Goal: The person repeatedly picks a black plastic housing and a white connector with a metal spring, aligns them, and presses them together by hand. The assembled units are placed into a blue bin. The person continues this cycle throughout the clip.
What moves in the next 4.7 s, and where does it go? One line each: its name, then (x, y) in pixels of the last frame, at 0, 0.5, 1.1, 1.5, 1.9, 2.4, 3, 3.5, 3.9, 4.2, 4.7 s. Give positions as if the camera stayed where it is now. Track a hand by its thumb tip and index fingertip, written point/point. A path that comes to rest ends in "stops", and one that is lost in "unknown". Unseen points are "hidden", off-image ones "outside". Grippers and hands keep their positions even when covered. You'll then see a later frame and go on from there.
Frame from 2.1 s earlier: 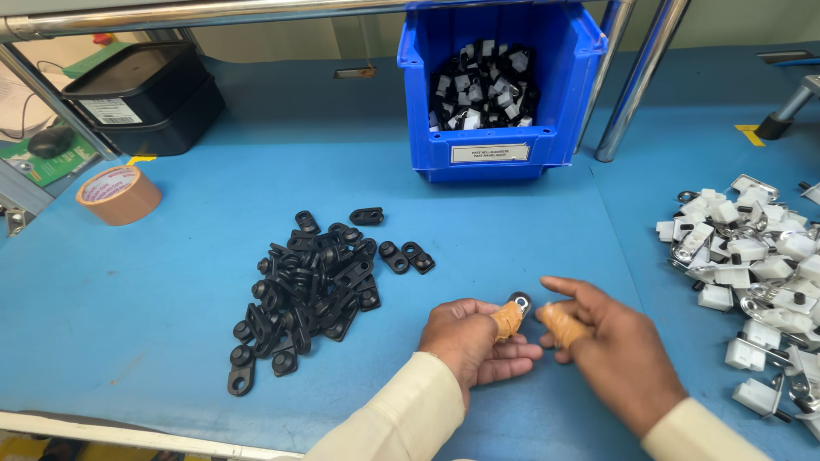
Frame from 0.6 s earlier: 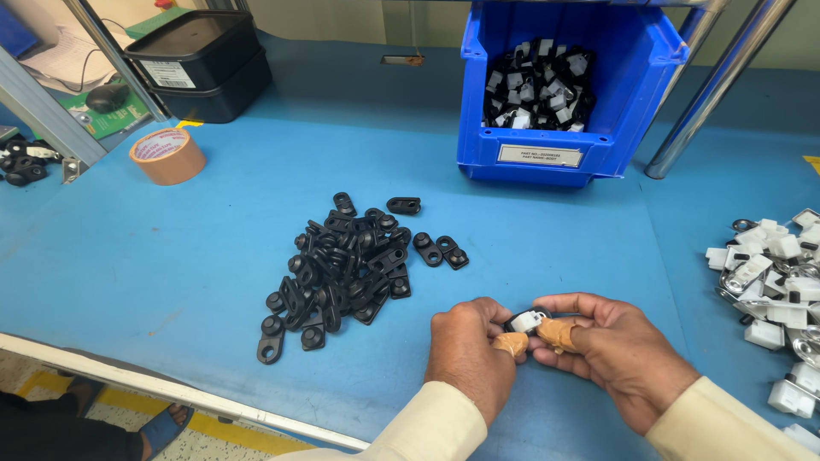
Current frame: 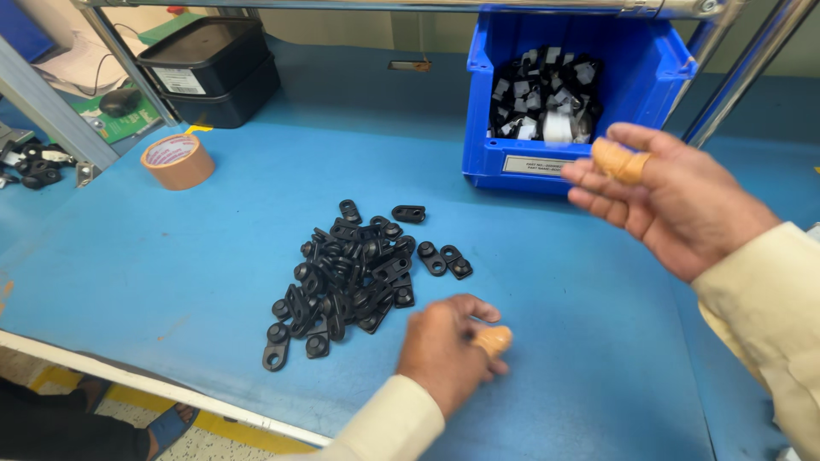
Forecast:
black plastic housing: (456, 261) (459, 268) (536, 312) (531, 313) (533, 318) (580, 354) (563, 353) (560, 344) (557, 336) (556, 331) (573, 350)
white connector with metal plate: hidden hidden outside outside (627, 350) (602, 332) (595, 330) (583, 343) (586, 333) (583, 325) (580, 327)
left hand: (502, 332)/(495, 317) (450, 285)/(464, 256) (512, 299)/(538, 291) (512, 308)/(520, 290) (516, 311)/(508, 309) (559, 346)/(550, 336) (549, 345)/(543, 349) (547, 329)/(545, 329) (545, 324)/(548, 333) (546, 356)/(545, 353) (545, 335)/(551, 343)
right hand: (600, 160)/(595, 151) (645, 415)/(640, 391) outside/(786, 429) outside/(789, 439) (607, 359)/(623, 328) (593, 346)/(594, 321) (577, 344)/(581, 300) (592, 355)/(567, 319) (570, 340)/(568, 315) (581, 330)/(577, 309) (571, 322)/(564, 310)

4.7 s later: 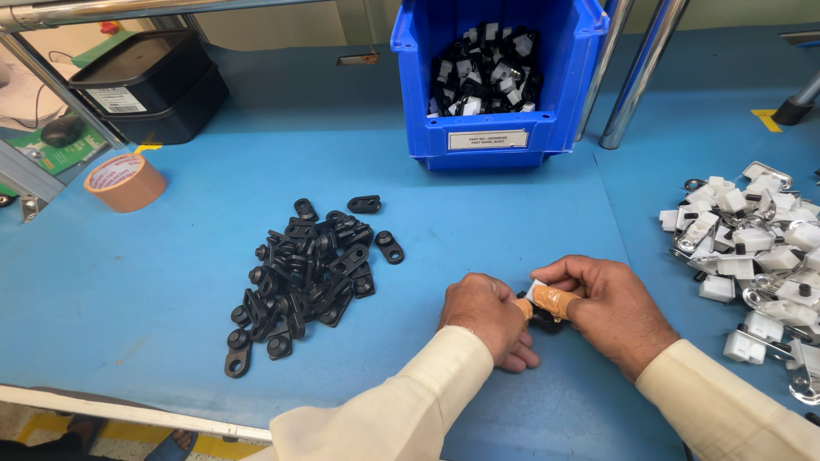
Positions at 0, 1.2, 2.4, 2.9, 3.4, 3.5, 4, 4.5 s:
black plastic housing: (545, 319) (523, 314) (502, 296) (503, 297) (507, 283) (508, 284) (522, 315) (523, 268)
white connector with metal plate: (536, 292) (530, 286) (511, 296) (509, 300) (510, 290) (511, 289) (534, 317) (526, 267)
left hand: (516, 308)/(522, 315) (506, 305)/(512, 305) (516, 319)/(513, 281) (520, 319)/(510, 286) (499, 324)/(506, 279) (510, 315)/(503, 279) (509, 321)/(510, 296) (514, 286)/(524, 287)
right hand: (541, 292)/(534, 282) (533, 292)/(535, 271) (532, 294)/(529, 302) (543, 309)/(535, 291) (555, 318)/(533, 302) (562, 324)/(539, 296) (542, 301)/(533, 295) (555, 286)/(545, 293)

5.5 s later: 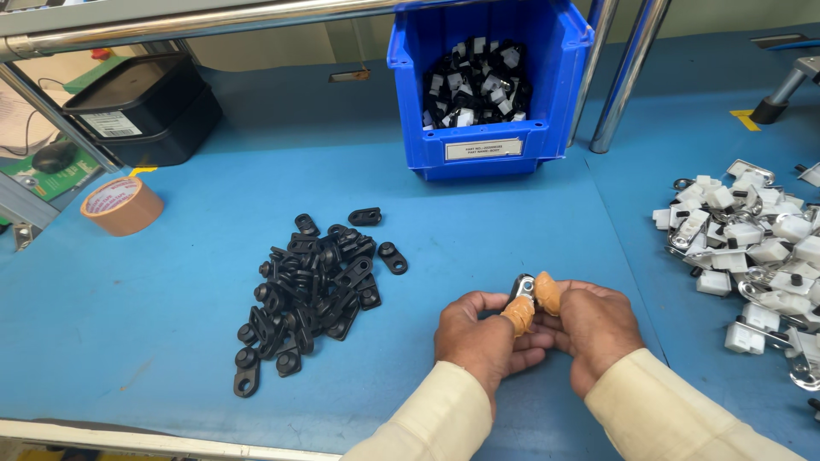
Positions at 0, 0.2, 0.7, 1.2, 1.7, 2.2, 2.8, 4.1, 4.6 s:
black plastic housing: (393, 257) (393, 257) (393, 257) (393, 257) (393, 257) (393, 257) (393, 257) (426, 241) (468, 289)
left hand: (511, 317)/(517, 303) (512, 311)/(519, 306) (520, 319)/(512, 311) (514, 322)/(518, 304) (514, 306)/(518, 303) (516, 316)/(524, 298) (536, 316)/(520, 297) (422, 252)/(409, 239) (457, 287)/(459, 284)
right hand: (553, 288)/(543, 288) (563, 297)/(538, 297) (561, 284)/(548, 285) (545, 283)/(535, 285) (551, 308)/(541, 289) (552, 295)/(539, 292) (552, 290)/(531, 276) outside (804, 439)/(814, 378)

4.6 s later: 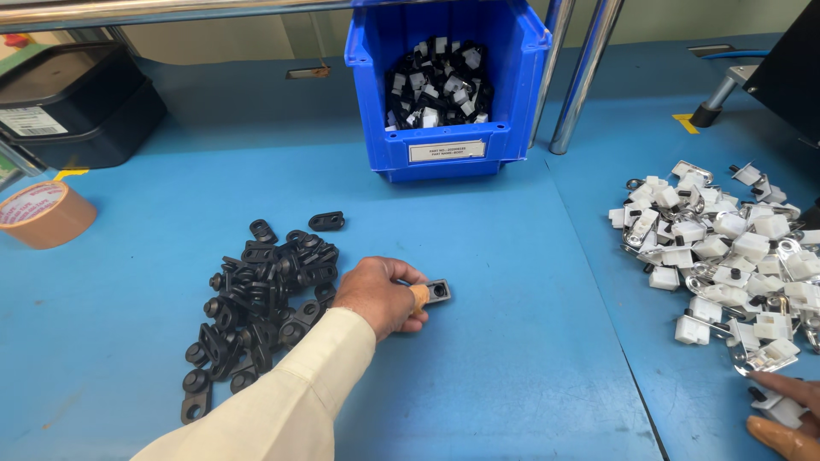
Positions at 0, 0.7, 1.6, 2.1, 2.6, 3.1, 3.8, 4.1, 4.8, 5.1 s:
black plastic housing: (433, 292) (425, 304) (494, 309) (503, 318) (486, 310) (471, 304) (488, 312) (469, 296) (473, 313) (481, 315)
white connector with metal plate: (780, 408) (576, 339) (529, 277) (507, 287) (488, 291) (482, 292) (475, 288) (474, 286) (476, 283) (474, 293)
left hand: (422, 290)/(424, 287) (419, 303)/(413, 287) (476, 300)/(462, 295) (487, 308)/(480, 318) (457, 309)/(470, 315) (455, 302)/(466, 300) (457, 309)/(466, 318) (466, 319)/(464, 319) (461, 295)/(465, 302) (467, 323)/(460, 307)
right hand: (739, 414)/(746, 359) (584, 355)/(573, 326) (527, 297)/(525, 271) (505, 300)/(508, 276) (497, 312)/(492, 281) (491, 303)/(479, 279) (488, 292)/(472, 279) (490, 291)/(471, 279) (494, 297)/(480, 274) (492, 283)/(481, 275)

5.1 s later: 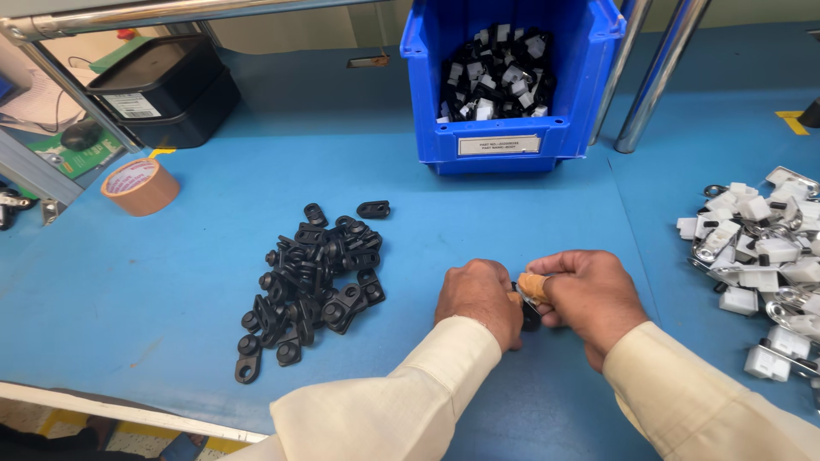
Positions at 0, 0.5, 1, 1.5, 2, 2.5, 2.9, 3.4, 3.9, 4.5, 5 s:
black plastic housing: (528, 315) (518, 292) (520, 304) (529, 306) (519, 300) (526, 296) (529, 297) (530, 275) (523, 262) (504, 267) (508, 270)
white connector with metal plate: (523, 292) (527, 295) (518, 293) (527, 299) (516, 298) (522, 294) (525, 296) (530, 277) (525, 262) (506, 267) (509, 270)
left hand: (512, 321)/(506, 304) (525, 312)/(513, 303) (516, 319)/(512, 282) (526, 325)/(521, 287) (527, 315)/(518, 286) (527, 312)/(514, 281) (532, 316)/(518, 288) (512, 292)/(519, 285) (510, 297)/(517, 278) (500, 285)/(499, 283) (498, 299)/(503, 285)
right hand: (542, 283)/(531, 273) (539, 281)/(532, 277) (546, 280)/(540, 291) (558, 303)/(547, 299) (554, 322)/(545, 298) (567, 303)/(550, 305) (570, 315)/(549, 302) (574, 262)/(548, 280) (549, 272)/(531, 278) (543, 272)/(528, 280) (550, 287)/(527, 279)

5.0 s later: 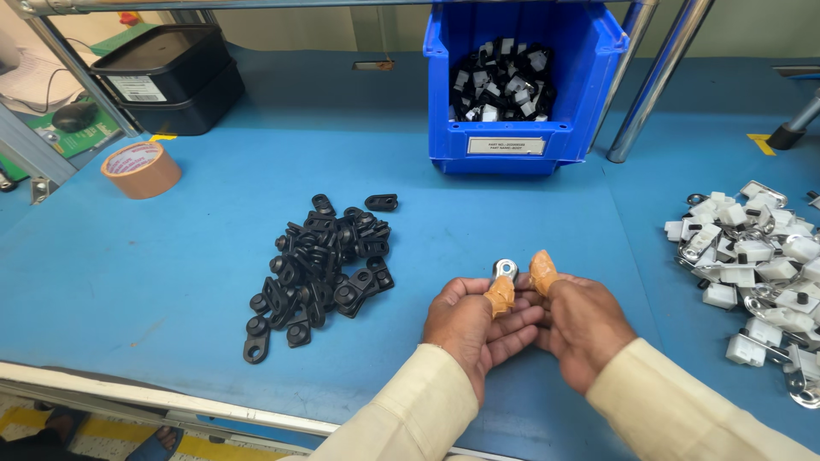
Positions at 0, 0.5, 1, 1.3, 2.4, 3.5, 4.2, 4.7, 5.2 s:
black plastic housing: (504, 270) (509, 286) (503, 297) (491, 296) (509, 299) (502, 230) hidden hidden hidden
white connector with metal plate: (505, 270) (512, 285) (505, 300) (495, 296) (508, 298) (515, 228) hidden hidden hidden
black plastic housing: (382, 202) (382, 202) (382, 202) (382, 202) (382, 202) (382, 202) (393, 217) (500, 268) (518, 296)
white connector with metal plate: (747, 351) (747, 351) (747, 351) (747, 351) (747, 351) hidden (759, 369) (708, 343) hidden
left hand: (494, 298)/(498, 285) (510, 302)/(503, 296) (511, 312)/(494, 308) (494, 310)/(487, 301) (474, 311)/(484, 298) (491, 299)/(483, 291) (384, 218)/(385, 204) (506, 265)/(494, 257) (498, 291)/(498, 284)
right hand: (541, 289)/(520, 281) (548, 276)/(527, 282) (526, 266)/(518, 285) (520, 279)/(511, 289) (518, 302)/(506, 282) (536, 216)/(524, 205) (754, 386)/(762, 350) (696, 368)/(708, 326) (694, 348)/(700, 316)

